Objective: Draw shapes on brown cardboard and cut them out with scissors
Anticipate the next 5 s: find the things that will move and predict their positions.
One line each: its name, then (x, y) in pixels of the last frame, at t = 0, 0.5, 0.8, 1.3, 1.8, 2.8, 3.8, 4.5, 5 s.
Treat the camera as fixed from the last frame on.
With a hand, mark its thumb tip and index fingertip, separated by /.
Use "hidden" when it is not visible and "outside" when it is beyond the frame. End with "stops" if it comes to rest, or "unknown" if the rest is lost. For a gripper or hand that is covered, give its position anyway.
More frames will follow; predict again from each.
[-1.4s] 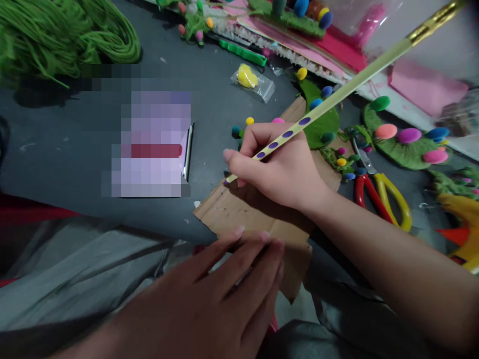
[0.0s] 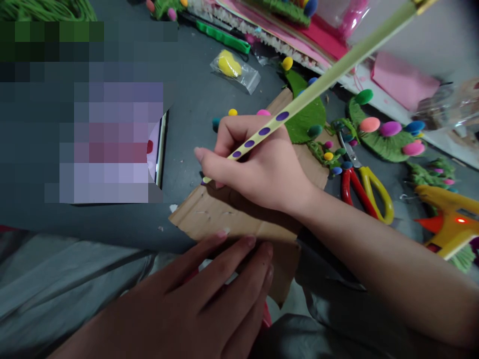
yellow pencil with purple dots: (318, 87) (321, 85) (323, 84) (324, 84) (322, 83) (330, 79) (324, 80) (322, 79) (343, 78)
left hand: (241, 318)/(266, 283) (244, 317)/(267, 283) (245, 315)/(268, 281) (242, 316)/(266, 285) (246, 312)/(266, 282) (247, 323)/(267, 277) (246, 319)/(269, 276) (246, 322)/(268, 279) (252, 322)/(268, 277)
right hand: (200, 154)/(230, 173) (195, 157)/(230, 173) (199, 157)/(232, 172) (202, 154)/(232, 170) (200, 154)/(231, 170) (212, 152)/(236, 167) (210, 152)/(234, 166) (213, 154)/(235, 167) (215, 142)/(242, 159)

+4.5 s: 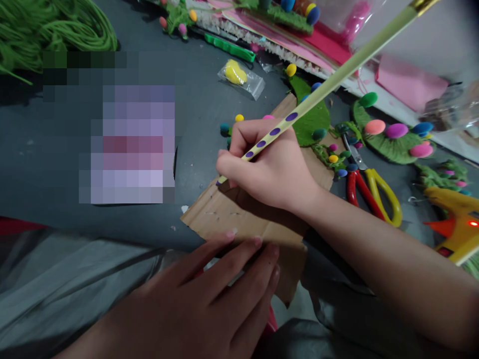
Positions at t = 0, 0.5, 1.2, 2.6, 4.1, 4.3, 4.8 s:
yellow pencil with purple dots: (326, 89) (346, 87) (462, 169) (442, 193) (409, 141) (414, 138) (414, 141)
brown cardboard sheet: (263, 195) (263, 195) (299, 180) (319, 184) (329, 148) stops
left hand: (255, 319)/(275, 279) (260, 319)/(275, 277) (350, 274)/(346, 251) (343, 294)/(357, 266) (309, 274)/(356, 241) (298, 271)/(347, 243) (299, 266)/(340, 244)
right hand: (222, 158)/(243, 170) (225, 147)/(250, 162) (314, 184)/(340, 199) (305, 216)/(337, 228) (315, 165)/(331, 173) (309, 170)/(332, 179) (306, 173)/(331, 182)

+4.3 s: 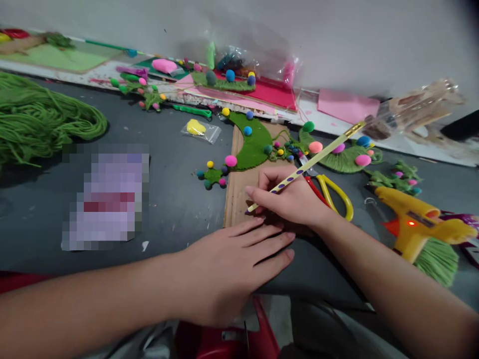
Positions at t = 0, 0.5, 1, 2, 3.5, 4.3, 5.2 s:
yellow pencil with purple dots: (308, 165) (310, 166) (310, 165) (322, 169) (323, 172) (322, 172) (326, 170)
right hand: (246, 197)/(265, 202) (247, 200)/(266, 204) (249, 197)/(266, 205) (258, 196)/(273, 203) (255, 198)/(270, 204) (254, 197)/(272, 205) (258, 197)/(276, 206)

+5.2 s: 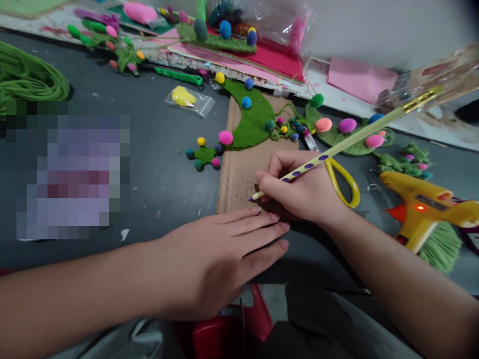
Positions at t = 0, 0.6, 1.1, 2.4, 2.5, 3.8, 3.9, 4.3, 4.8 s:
yellow pencil with purple dots: (344, 146) (343, 148) (343, 144) (333, 166) (333, 166) (333, 165) (334, 162) (333, 165) (330, 167)
right hand: (257, 180)/(277, 189) (253, 186)/(272, 193) (256, 179)/(275, 186) (233, 184)/(251, 192) (232, 185)/(251, 193) (232, 183)/(251, 193) (235, 177)/(253, 190) (233, 186)/(252, 194) (241, 185)/(258, 195)

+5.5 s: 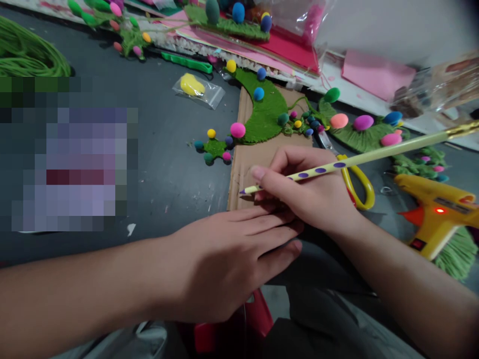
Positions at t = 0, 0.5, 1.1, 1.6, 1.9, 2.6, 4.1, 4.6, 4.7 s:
yellow pencil with purple dots: (359, 160) (356, 160) (356, 157) (357, 154) (362, 155) (361, 150) (335, 184) hidden hidden
left hand: (267, 275)/(301, 249) (268, 275)/(302, 249) (270, 273)/(302, 250) (271, 273)/(302, 251) (268, 272)/(302, 250) (266, 272)/(301, 248) (297, 325)/(299, 304) (359, 7)/outside (322, 44)/outside
right hand: (251, 174)/(271, 188) (244, 179)/(268, 189) (248, 174)/(266, 190) (247, 176)/(267, 191) (249, 179)/(271, 192) (252, 179)/(271, 191) (273, 140)/(271, 146) unknown

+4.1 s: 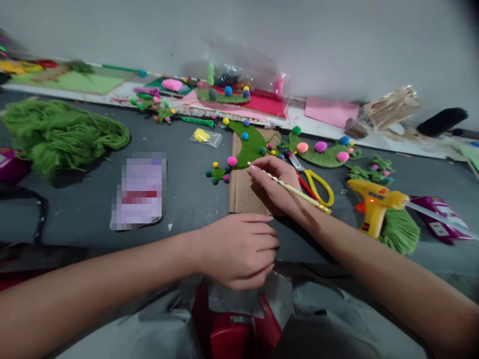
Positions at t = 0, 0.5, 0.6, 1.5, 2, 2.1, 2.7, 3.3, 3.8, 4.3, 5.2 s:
yellow pencil with purple dots: (290, 187) (306, 157) (338, 140) (323, 200) (324, 204) (322, 199) (302, 191) (304, 198) (299, 200) (322, 187) (335, 171)
small green star with pom-poms: (218, 174) (218, 174) (218, 173) (218, 172) (225, 177) (230, 177) (273, 189) (275, 195) (274, 199) (278, 200) (280, 200)
left hand: (272, 270)/(277, 264) (270, 117)/(259, 99) (262, 126)/(248, 108) (221, 175)/(217, 163) (228, 167)/(223, 163) (233, 167)/(228, 165) (277, 182)/(268, 177) (270, 186)/(265, 177) (269, 205)/(271, 191) (262, 216)/(272, 201) (268, 220)/(276, 203)
right hand: (250, 166)/(252, 169) (335, 115)/(298, 135) (373, 108)/(327, 120) (296, 185)/(296, 175) (293, 189)/(294, 179) (290, 190)/(292, 182) (275, 185)/(276, 177) (284, 192)/(284, 184) (281, 197)/(283, 185) (295, 168)/(287, 175) (294, 166)/(286, 183)

